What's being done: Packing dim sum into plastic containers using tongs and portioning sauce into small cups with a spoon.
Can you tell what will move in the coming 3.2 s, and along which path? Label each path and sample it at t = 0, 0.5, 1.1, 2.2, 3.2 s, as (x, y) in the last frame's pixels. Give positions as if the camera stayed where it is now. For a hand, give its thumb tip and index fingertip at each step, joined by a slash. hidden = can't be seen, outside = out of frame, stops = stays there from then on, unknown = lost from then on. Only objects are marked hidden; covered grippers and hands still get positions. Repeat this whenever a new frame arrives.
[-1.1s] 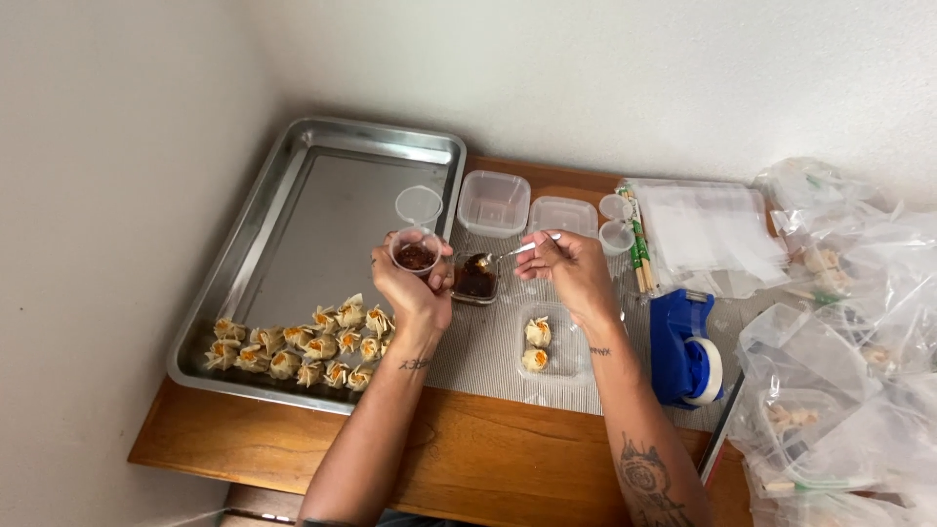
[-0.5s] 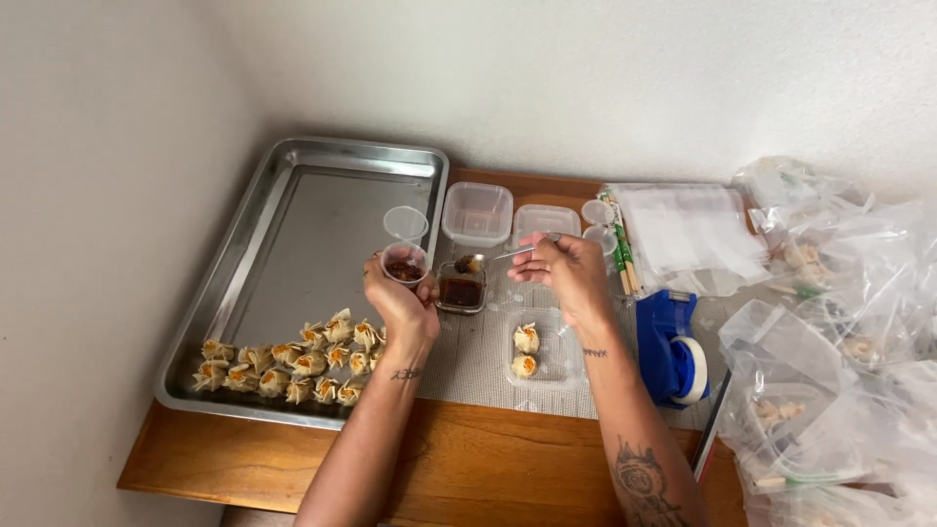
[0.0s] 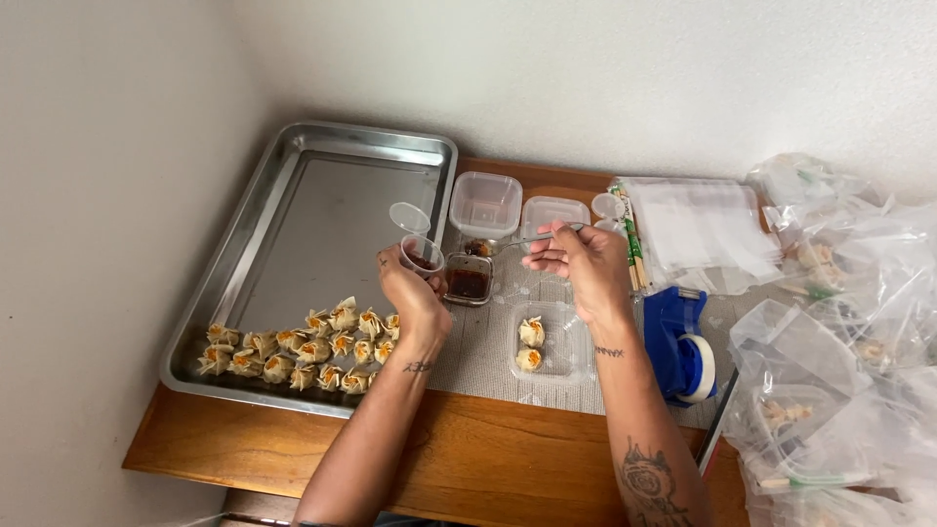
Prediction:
small clear sauce cup with hinged lid: (420, 256) (453, 269) (458, 275) (466, 279) (469, 282)
metal spoon: (518, 242) (512, 249) (504, 262) (508, 266) (505, 282)
left hand: (399, 248)/(412, 251) (428, 258)/(452, 258) (436, 261)/(459, 268) (446, 265)/(466, 266) (447, 265)/(474, 265)
right hand: (559, 222)/(540, 231) (544, 234)/(523, 242) (535, 251)/(513, 255) (541, 264)/(518, 263) (523, 285)/(504, 289)

